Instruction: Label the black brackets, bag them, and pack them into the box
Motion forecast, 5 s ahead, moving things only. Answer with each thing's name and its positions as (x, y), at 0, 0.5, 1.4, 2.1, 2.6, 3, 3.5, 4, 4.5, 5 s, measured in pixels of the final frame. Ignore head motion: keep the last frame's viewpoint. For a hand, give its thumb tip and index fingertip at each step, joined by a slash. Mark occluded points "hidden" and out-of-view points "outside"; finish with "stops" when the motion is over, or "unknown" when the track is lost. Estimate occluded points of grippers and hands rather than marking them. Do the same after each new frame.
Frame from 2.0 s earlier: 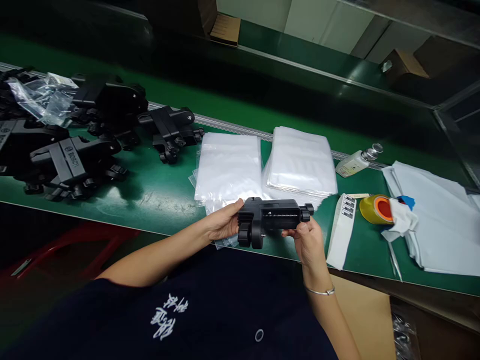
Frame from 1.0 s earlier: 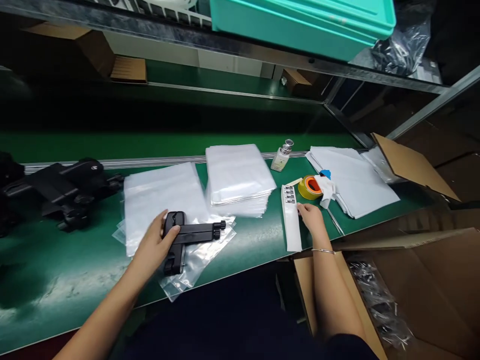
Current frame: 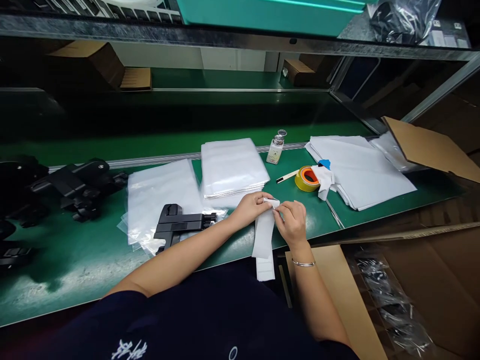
black bracket: (180, 224) (180, 224) (188, 230) (185, 230) (186, 229) (199, 225) (190, 215) (224, 212) (235, 213) (255, 214)
white label strip: (264, 235) (275, 219) (281, 202) stops
small barcode label: hidden (262, 193) (194, 231) (192, 231) (192, 231) (193, 226) (196, 220) hidden hidden hidden
clear plastic bag: (156, 241) (156, 241) (156, 241) (156, 241) (156, 241) (156, 241) (156, 241) (185, 239) (185, 245) (187, 228)
left hand: (272, 202)/(273, 200) (254, 218)/(259, 195) (178, 229)/(187, 214) (178, 229)/(187, 214) (181, 244)/(190, 237) (193, 241)/(200, 235) (139, 219)/(154, 214) (212, 237)/(209, 238) (194, 239)/(204, 235) (232, 243)/(235, 222)
right hand: (278, 210)/(277, 211) (280, 191)/(292, 176) (196, 222)/(203, 228) (193, 222)/(201, 228) (199, 224)/(200, 221) (209, 226)/(201, 214) (213, 222)/(201, 219) (244, 219)/(238, 206) (259, 222)/(252, 209) (274, 221)/(268, 210)

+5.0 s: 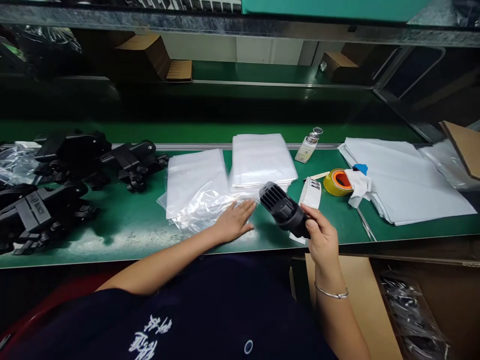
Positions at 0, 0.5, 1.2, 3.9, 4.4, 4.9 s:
black bracket: (285, 210) (306, 232) (216, 208) hidden hidden hidden
black bracket: (41, 211) (41, 211) (41, 211) (41, 211) (44, 201) (126, 208)
clear plastic bag: (217, 213) (216, 218) (182, 214) hidden hidden hidden
clear plastic bag: hidden hidden hidden (214, 220) (199, 223) (199, 223)
left hand: (254, 235)/(258, 216) (229, 213)/(229, 219) (234, 231)/(235, 235) (215, 212)/(222, 203) (46, 205)/(1, 209) (131, 211)/(136, 185)
right hand: (305, 220)/(298, 208) (307, 227)/(292, 209) (234, 230)/(229, 217) unknown

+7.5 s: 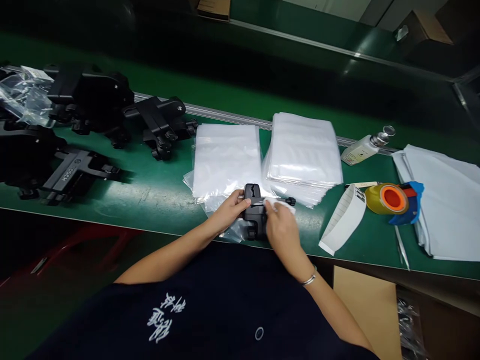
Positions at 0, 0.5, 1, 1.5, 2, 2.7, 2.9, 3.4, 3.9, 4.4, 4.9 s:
black bracket: (260, 209) (259, 209) (256, 204) (279, 216) (283, 218) (260, 221) (254, 219) (248, 207) (255, 207) (253, 201) (238, 185)
white wiping cloth: (270, 204) (270, 204) (372, 209) (424, 223) stops
left hand: (254, 199)/(250, 196) (254, 200)/(250, 197) (242, 192)/(243, 186) (265, 215)/(258, 188) (269, 232)/(270, 199) (246, 232)/(248, 196) (239, 233)/(240, 196) (233, 196)/(234, 187) (235, 189)/(241, 185) (237, 187)/(242, 179) (216, 165)/(228, 175)
right hand: (266, 218)/(255, 202) (274, 216)/(263, 201) (398, 215)/(395, 197) (309, 209)/(295, 216) (314, 227)/(319, 216) (301, 236)/(296, 226) (300, 226)/(291, 211) (293, 210)/(284, 206) (287, 202)/(284, 209) (287, 200)/(284, 207) (266, 218)/(260, 204)

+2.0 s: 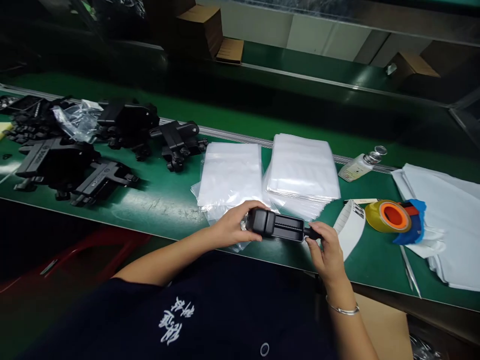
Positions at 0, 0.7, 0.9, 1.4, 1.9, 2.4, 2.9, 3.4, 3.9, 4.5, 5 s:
black bracket: (276, 225) (255, 225) (249, 223) (245, 214) (252, 214) (252, 208) (239, 195) (262, 209) (272, 229) (272, 223) (258, 215)
left hand: (263, 238)/(266, 207) (240, 234)/(246, 203) (234, 236)/(238, 204) (232, 202)/(234, 196) (234, 197)/(241, 195) (235, 195)/(242, 189) (220, 176)/(230, 185) (241, 187)/(252, 182) (271, 199)/(275, 195) (245, 226)/(258, 194) (242, 197)/(254, 209)
right hand: (308, 238)/(311, 225) (293, 244)/(288, 232) (292, 233)/(284, 219) (288, 219)/(280, 216) (282, 211)/(280, 219) (282, 210)/(281, 217) (261, 225)/(257, 212) (287, 214)/(287, 201) (289, 217)/(271, 216) (305, 238)/(300, 211) (274, 224)/(280, 217)

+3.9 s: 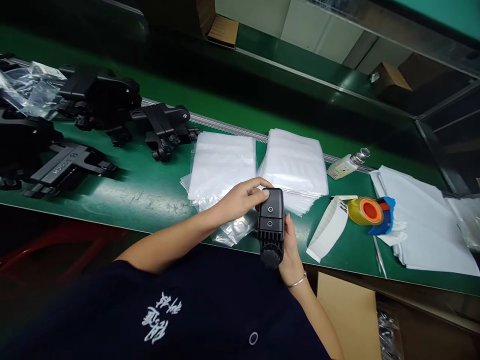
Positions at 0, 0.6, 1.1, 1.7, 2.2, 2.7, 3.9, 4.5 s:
black bracket: (271, 224) (273, 218) (257, 211) (246, 210) (249, 206) (254, 207) (243, 203) (247, 212)
white label strip: (328, 229) (328, 229) (328, 229) (328, 229) (324, 230) (314, 243) (336, 219) (336, 219)
small barcode label: hidden hidden hidden hidden hidden (330, 221) (357, 188) (254, 219)
left hand: (272, 194)/(274, 191) (247, 221)/(256, 190) (239, 192)/(250, 204) (245, 189)/(251, 192) (249, 191)/(246, 177) (329, 226)/(331, 218) (232, 189)/(237, 178) (236, 213)/(248, 199)
right hand: (285, 212)/(267, 211) (303, 232)/(296, 206) (274, 219)/(278, 212) (290, 224)/(296, 203) (348, 213)/(347, 209) (334, 229)/(335, 222) (347, 198)/(352, 194) (261, 213)/(261, 221)

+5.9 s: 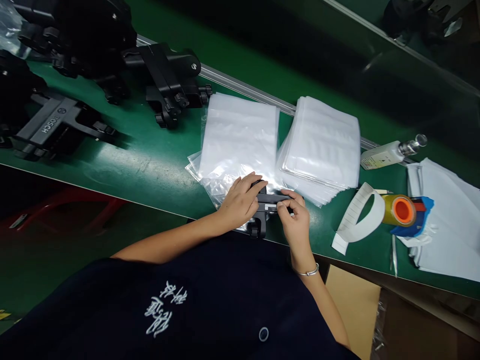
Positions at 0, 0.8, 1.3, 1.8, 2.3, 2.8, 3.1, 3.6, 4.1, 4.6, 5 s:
black bracket: (265, 202) (266, 202) (275, 208) (263, 206) (342, 219) (358, 236) (364, 241) (340, 236) (378, 237) (374, 251) (386, 252)
small barcode label: (271, 208) (269, 209) (266, 209) (263, 208) (332, 221) (340, 237) (345, 242) (323, 237) (362, 233) (354, 248) (366, 249)
clear plastic bag: (240, 207) (240, 207) (240, 207) (240, 207) (249, 201) (252, 205) (265, 214) (254, 207) (251, 203) (256, 207) (271, 209)
left hand: (253, 199)/(268, 184) (257, 219)/(266, 215) (265, 224)/(270, 222) (244, 176)/(250, 162) (258, 206)/(252, 202) (245, 190)/(243, 185) (278, 204)/(280, 181) (326, 223)/(325, 187) (247, 191)/(241, 194) (243, 178)/(239, 182) (279, 239)/(285, 221)
right hand: (279, 203)/(278, 212) (279, 207)/(276, 210) (283, 218)/(283, 198) (279, 224)/(275, 205) (339, 238)/(362, 227) (346, 250)/(366, 250) (349, 257)/(374, 255) (333, 253)/(354, 245) (365, 254)/(386, 243) (359, 263)/(389, 263) (373, 270)/(394, 260)

